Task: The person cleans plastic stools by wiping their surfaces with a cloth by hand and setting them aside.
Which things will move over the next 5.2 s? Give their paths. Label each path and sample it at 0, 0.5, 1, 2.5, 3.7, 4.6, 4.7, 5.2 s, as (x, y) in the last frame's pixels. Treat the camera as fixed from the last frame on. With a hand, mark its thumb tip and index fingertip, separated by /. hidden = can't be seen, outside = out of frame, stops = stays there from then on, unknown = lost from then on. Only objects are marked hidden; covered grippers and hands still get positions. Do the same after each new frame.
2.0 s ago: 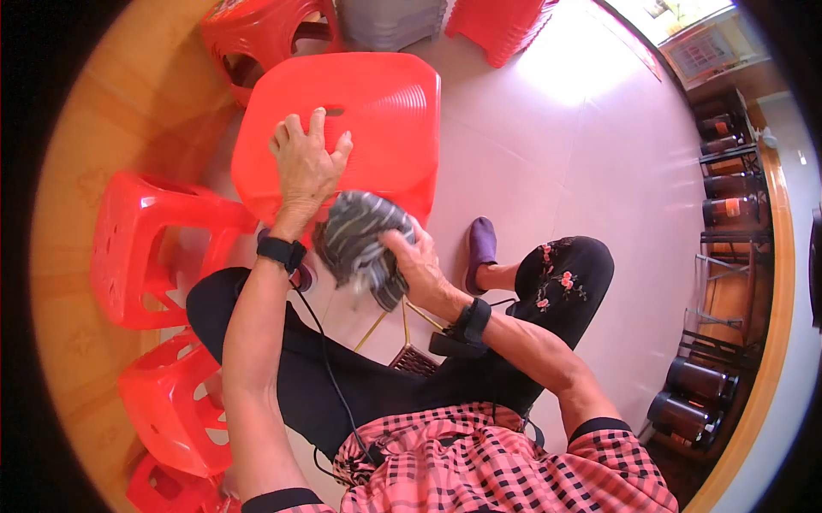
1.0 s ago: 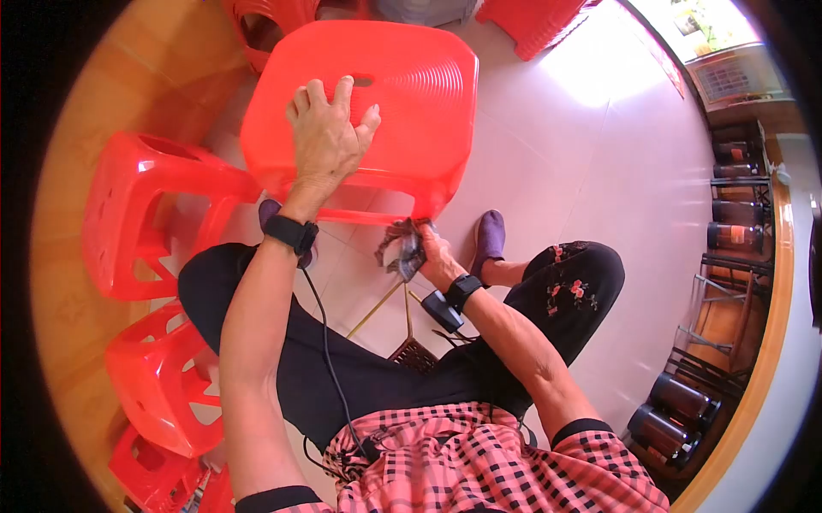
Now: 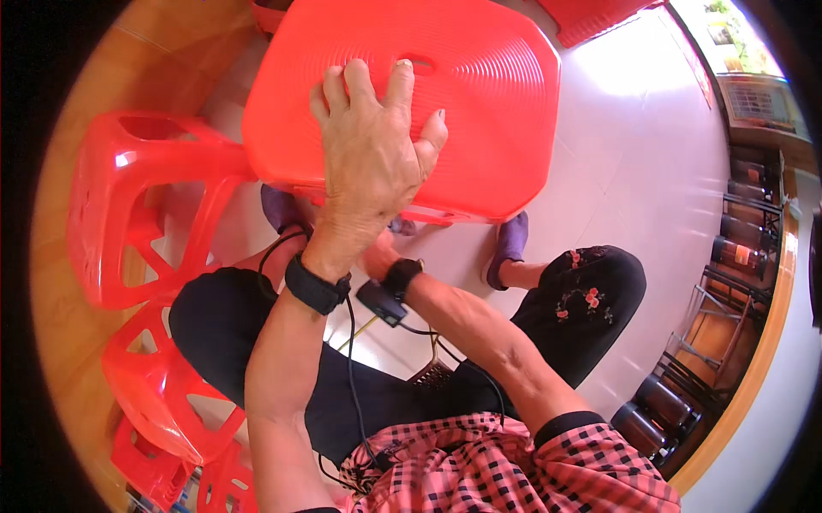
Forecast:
grey striped cloth: (402, 227) (436, 231) (468, 235) (530, 164) (530, 129) (363, 56) (367, 55) (370, 54)
red plastic stool with a slot in the seat: (402, 105) (402, 103) (394, 95) (376, 91) (316, 126) (305, 121) stops
red plastic stool with a round hole: (167, 382) (167, 382) (167, 382) (167, 382) (167, 382) (167, 382) (167, 382) (171, 417)
left hand: (436, 112)/(405, 62) (441, 112)/(408, 59) (423, 97)/(397, 56) (365, 63)/(339, 25) (202, 224)/(167, 191) (225, 358)/(199, 343) (221, 352)/(196, 339) (206, 349)/(199, 339)
right hand: (360, 200)/(346, 204) (340, 209)/(330, 214) (497, 217)/(487, 218) (519, 151)/(553, 136) (519, 140)/(550, 86) (357, 84)/(377, 23) (360, 81)/(379, 24) (365, 80)/(385, 20)

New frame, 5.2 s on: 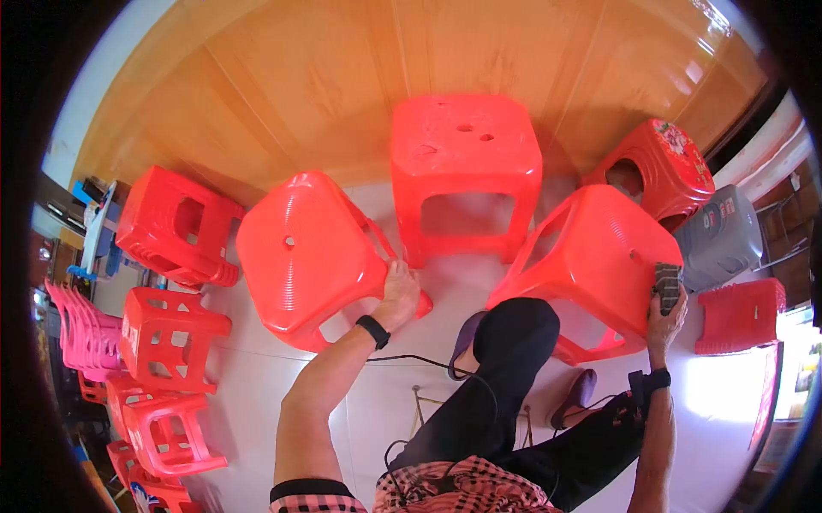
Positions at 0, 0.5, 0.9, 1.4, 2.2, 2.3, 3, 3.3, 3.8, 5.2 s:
grey striped cloth: (667, 286) (667, 284) (665, 282) (635, 285) (637, 282) (636, 283) (636, 281) (636, 282) (646, 287) (642, 280)
red plastic stool with a round hole: (321, 260) (296, 300) (303, 309) (306, 304) (304, 317) (303, 320) (266, 402) (263, 467) (379, 489) (379, 489)
red plastic stool with a scuffed seat: (465, 173) (465, 173) (465, 173) (465, 173) (465, 173) (465, 173) (465, 173) (465, 173) (465, 173) (481, 186)
left hand: (408, 282)/(406, 271) (386, 358)/(375, 327) (337, 262)/(318, 220) (316, 274)/(276, 238) (311, 293)/(270, 260) (309, 290)/(270, 257) (253, 398)/(218, 373) (224, 465)/(202, 467) (322, 316)/(292, 289) (475, 198)/(483, 145)
right hand: (658, 292)/(679, 280) (657, 289)/(678, 278) (654, 287)/(677, 275) (621, 289)/(638, 265) (622, 282)/(639, 261) (622, 281)/(640, 261) (622, 280)/(640, 260) (621, 279)/(641, 259) (622, 288)/(644, 266) (619, 288)/(640, 265)

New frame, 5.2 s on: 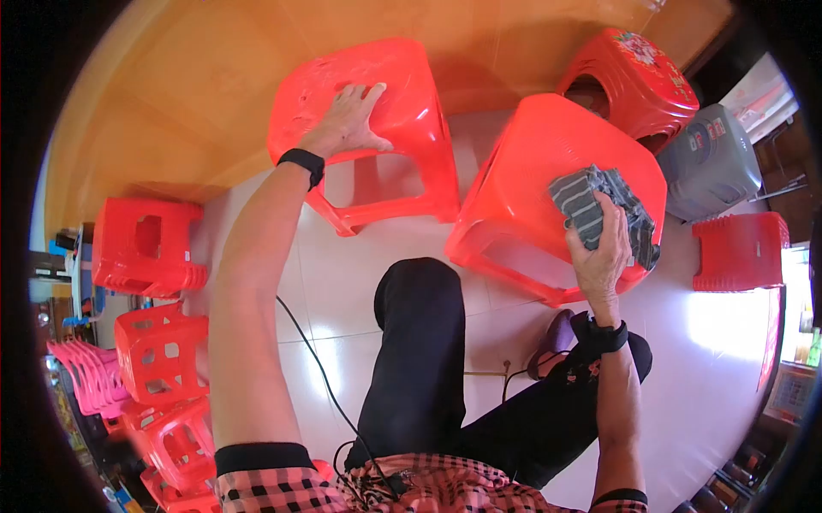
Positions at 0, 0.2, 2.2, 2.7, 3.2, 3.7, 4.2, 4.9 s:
grey striped cloth: (604, 210) (602, 216) (623, 225) (643, 230) (629, 230) (596, 241) (589, 249) (585, 248)
red plastic stool with a slot in the seat: (560, 195) (560, 195) (560, 195) (540, 195) (501, 173) (335, 188) (243, 312) (232, 372)
red plastic stool with a scuffed seat: (365, 128) (328, 156) (218, 503) stops
left hand: (384, 142)/(381, 82) (333, 178)/(333, 113) (373, 172)/(352, 146) (514, 139)/(512, 143) (440, 120)/(438, 127) (237, 196)/(254, 198) (183, 361)/(187, 356) (233, 331)/(209, 311)
right hand: (575, 223)/(598, 191) (575, 222)/(598, 191) (592, 230)/(622, 203) (667, 240)/(663, 234) (663, 236)/(656, 229) (630, 224)/(620, 218) (618, 227)/(611, 218) (614, 224)/(608, 215)

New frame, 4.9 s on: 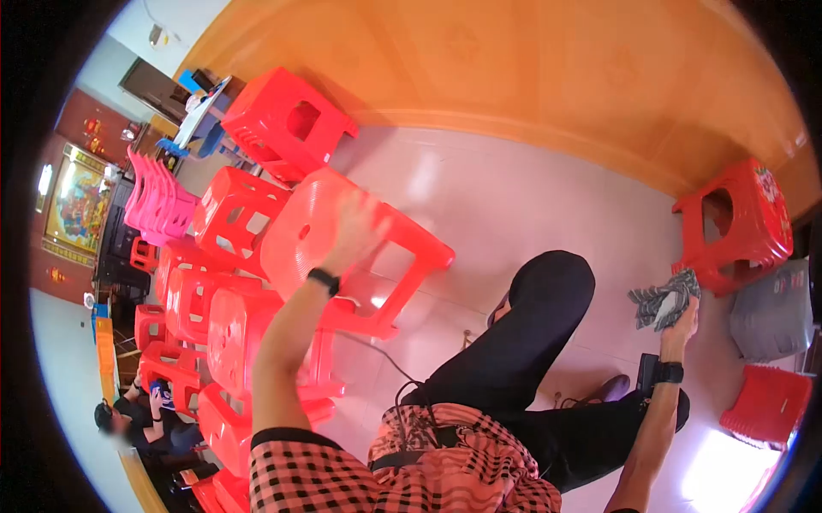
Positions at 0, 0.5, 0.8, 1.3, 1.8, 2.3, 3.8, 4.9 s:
grey striped cloth: (664, 301) (664, 304) (665, 306) (664, 305) (672, 307) (658, 308) (608, 342) (436, 159)
red plastic stool with a slot in the seat: (347, 251) (343, 246) (333, 251) (312, 275) (305, 286) stops
left hand: (385, 216)/(378, 188) (375, 210)/(370, 196) (353, 211)/(346, 197) (318, 246)/(313, 225) (341, 242)/(337, 226) (515, 275)/(527, 249) (523, 326)/(530, 310) (470, 308)/(470, 304)
right hand: (691, 291)/(689, 284) (689, 291)/(685, 286) (693, 294)/(686, 290) (691, 293)/(688, 288) (697, 301)/(694, 294) (684, 300)/(680, 297) (622, 347)/(622, 342) (443, 138)/(448, 152)

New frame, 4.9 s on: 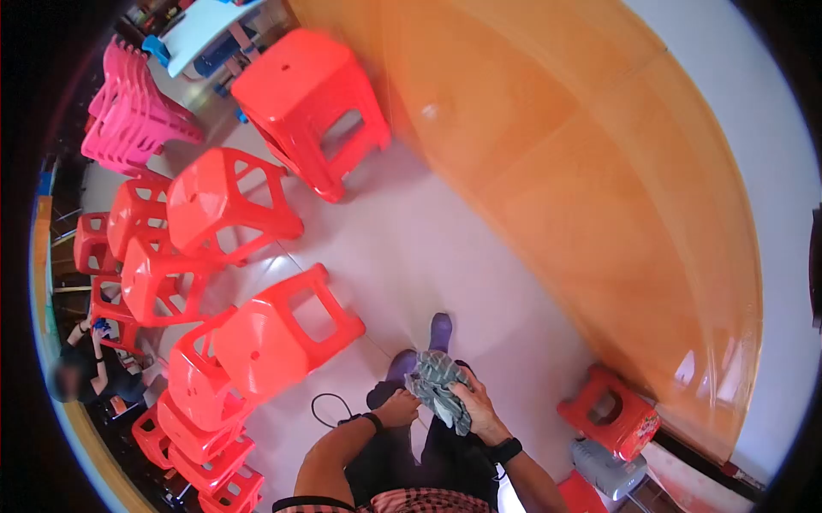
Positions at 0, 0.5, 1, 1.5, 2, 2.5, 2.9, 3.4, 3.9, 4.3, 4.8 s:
grey striped cloth: (439, 386) (464, 306) (405, 231) (393, 190) (451, 251) (460, 280) (455, 280) (456, 292) (457, 302) stops
red plastic stool with a smooth square seat: (303, 96) (303, 96) (303, 96) (311, 110) (313, 134) (334, 170) (357, 162) (362, 168) (396, 187) (414, 186) (429, 204)
stack of red plastic stools: (325, 131) (325, 131) (325, 131) (324, 133) (323, 149) (340, 182) (361, 174) (364, 178) (396, 196) (415, 192) (432, 206)
left hand: (414, 413)/(413, 405) (355, 336)/(349, 334) (310, 101)/(299, 86) (313, 86)/(298, 71) (320, 115)/(303, 95) (345, 163)/(325, 138) (372, 150)/(354, 128) (384, 162)/(365, 140) (422, 188)/(408, 164) (440, 182)/(428, 163) (455, 201)/(450, 182)
right hand: (450, 383)/(447, 368) (482, 286)/(455, 279) (419, 204)/(402, 213) (412, 165)/(398, 179) (463, 233)/(454, 236) (471, 261)/(461, 262) (470, 265)/(463, 269) (472, 277)/(465, 280) (473, 292)/(466, 292) (473, 289)/(465, 290) (475, 297)/(468, 294)

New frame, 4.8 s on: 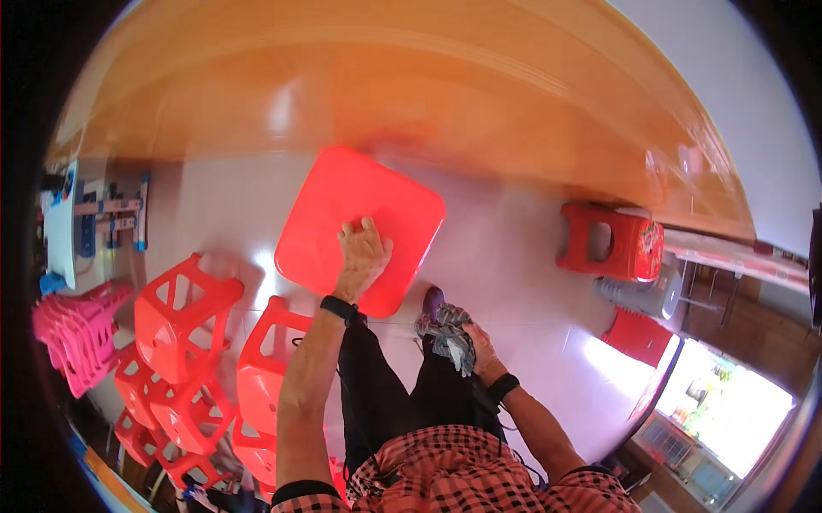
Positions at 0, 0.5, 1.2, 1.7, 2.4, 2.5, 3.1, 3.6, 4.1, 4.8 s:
grey striped cloth: (448, 335) (457, 338) (500, 301) (489, 211) (490, 210) (496, 211) (528, 223) (569, 288) (585, 364) (597, 447)
red plastic stool with a smooth square seat: (361, 230) (411, 249) (430, 251) (428, 252) (424, 257) (422, 258) (432, 266) (438, 305) (442, 350) (570, 403)
stack of red plastic stools: (363, 236) (406, 253) (423, 255) (390, 213) stops
left hand: (384, 233)/(364, 216) (428, 266)/(415, 249) (429, 277)/(425, 253) (354, 274)/(365, 263) (352, 281)/(362, 274) (358, 285)/(365, 280) (348, 299)/(361, 285) (344, 351)/(362, 334) (349, 432)/(364, 414) (557, 380)/(545, 368)
right hand: (463, 325)/(454, 320) (464, 341)/(466, 330) (511, 292)/(504, 285) (499, 194)/(496, 198) (495, 191)/(479, 204) (496, 194)/(480, 207) (521, 199)/(503, 211) (578, 276)/(557, 284) (608, 357)/(589, 361) (595, 437)/(585, 433)

